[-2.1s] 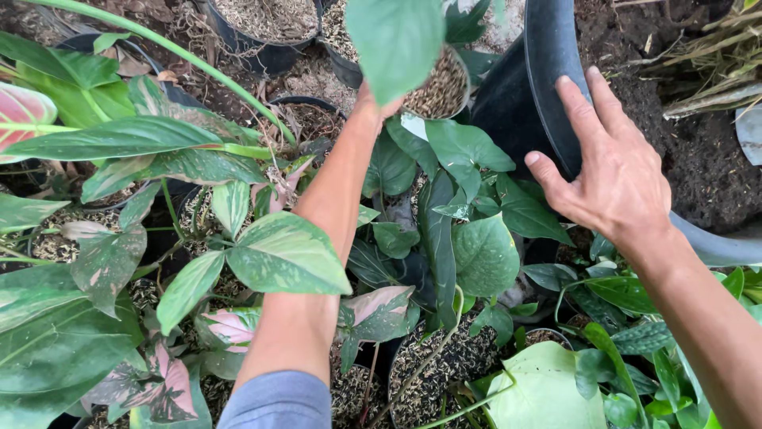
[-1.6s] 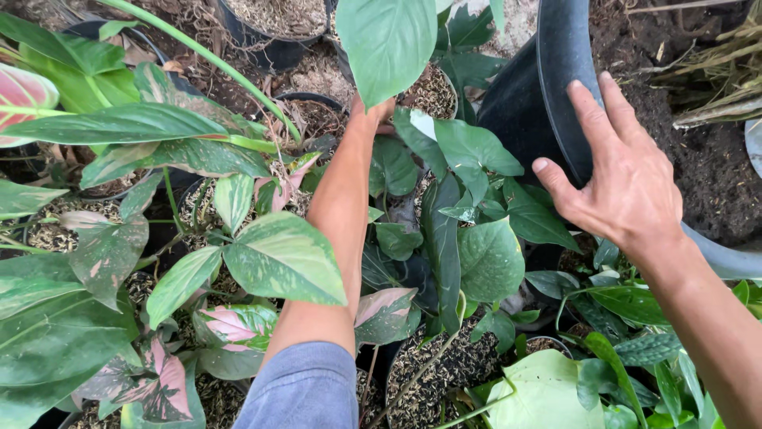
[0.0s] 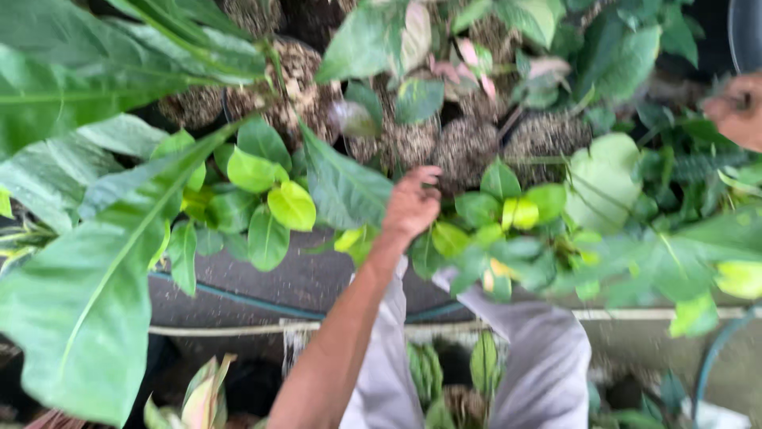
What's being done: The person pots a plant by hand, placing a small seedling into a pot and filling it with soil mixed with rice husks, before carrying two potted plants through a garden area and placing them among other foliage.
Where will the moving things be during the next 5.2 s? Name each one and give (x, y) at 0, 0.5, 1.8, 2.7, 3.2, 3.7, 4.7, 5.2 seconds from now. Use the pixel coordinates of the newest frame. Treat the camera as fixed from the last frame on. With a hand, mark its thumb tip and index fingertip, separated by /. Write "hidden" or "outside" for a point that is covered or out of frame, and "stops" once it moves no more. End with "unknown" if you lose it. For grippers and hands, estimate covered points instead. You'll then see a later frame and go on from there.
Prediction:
long-stemmed anthurium with heart-shaped veined leaves: (566, 167) (566, 167) (566, 167) (566, 167) (566, 167) (534, 168) (522, 165) (504, 161)
left hand: (430, 195)/(439, 169) (374, 294)/(377, 280) (408, 243)/(411, 234) (468, 154)/(482, 144) (465, 155)/(476, 147) (461, 164)/(471, 156) (459, 177)/(471, 159) (467, 169)/(468, 162)

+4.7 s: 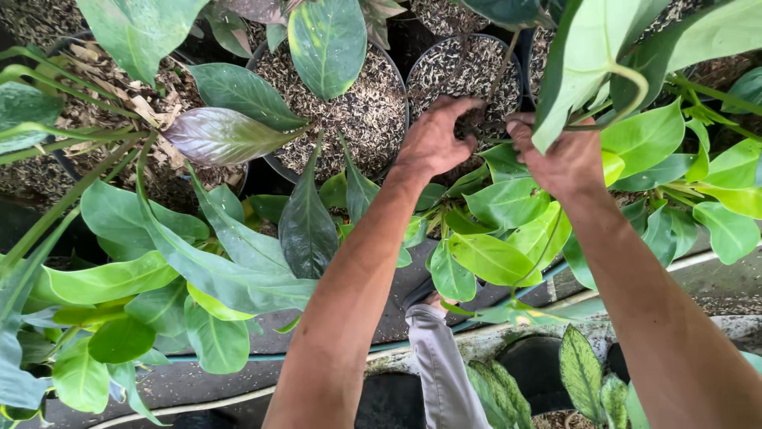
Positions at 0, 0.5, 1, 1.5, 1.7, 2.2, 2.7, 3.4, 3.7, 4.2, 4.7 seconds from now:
long-stemmed anthurium with heart-shaped veined leaves: (577, 83) (536, 88) (508, 109) (526, 109) (522, 124) (496, 123) (543, 84) (538, 102) (538, 103) (538, 96) (545, 94)
left hand: (468, 143)/(478, 106) (476, 125)/(476, 112) (461, 113)/(465, 99) (464, 122)/(473, 108) (459, 119)/(468, 104) (450, 122)/(460, 106) (454, 134)/(472, 92) (455, 126)/(477, 103) (442, 137)/(466, 121) (450, 137)/(460, 126) (453, 135)/(469, 91)
right hand: (516, 124)/(515, 122) (517, 137)/(524, 133) (503, 146)/(516, 133) (502, 135)/(511, 122) (506, 158)/(514, 145) (500, 141)/(505, 129) (533, 171)/(538, 109) (494, 154)/(498, 144) (497, 150)/(494, 132) (501, 143)/(491, 108) (486, 145)/(488, 100)

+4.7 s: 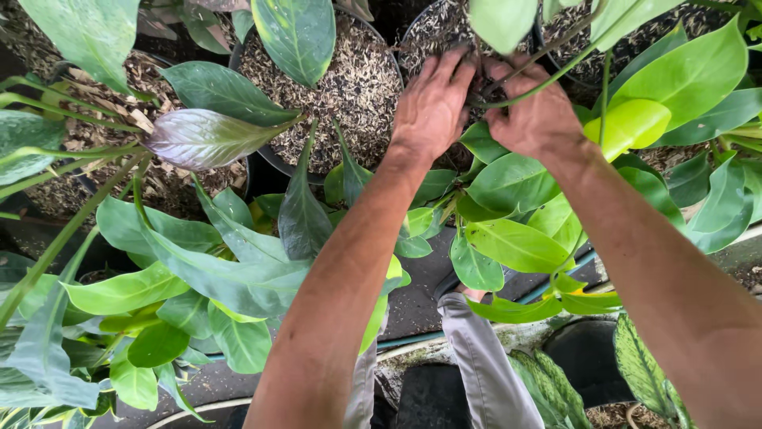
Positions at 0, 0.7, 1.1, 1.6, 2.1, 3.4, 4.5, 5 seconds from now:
long-stemmed anthurium with heart-shaped veined leaves: (554, 48) (565, 22) (565, 22) hidden hidden hidden hidden hidden
left hand: (455, 111)/(466, 59) (464, 149)/(458, 106) (533, 236)/(514, 227) (675, 422)/(701, 391) outside unknown
right hand: (492, 117)/(490, 66) (512, 146)/(521, 95) (705, 321)/(699, 303) outside outside outside unknown

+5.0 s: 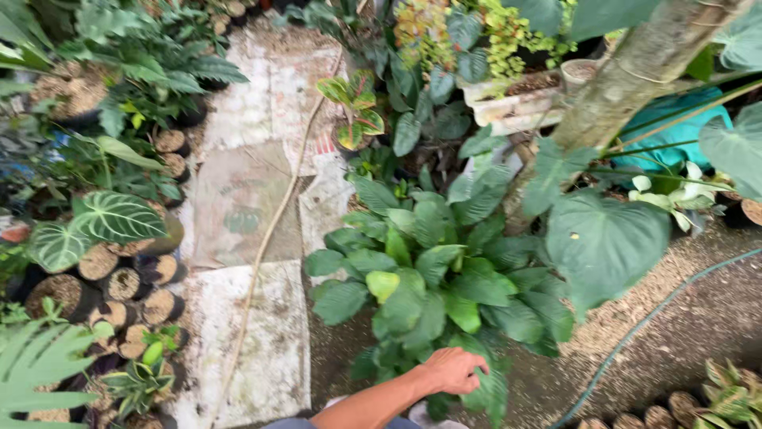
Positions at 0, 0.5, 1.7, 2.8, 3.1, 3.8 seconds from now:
left hand: (474, 381)/(487, 374) (571, 347)/(583, 343) (755, 264)/(751, 263) outside outside outside

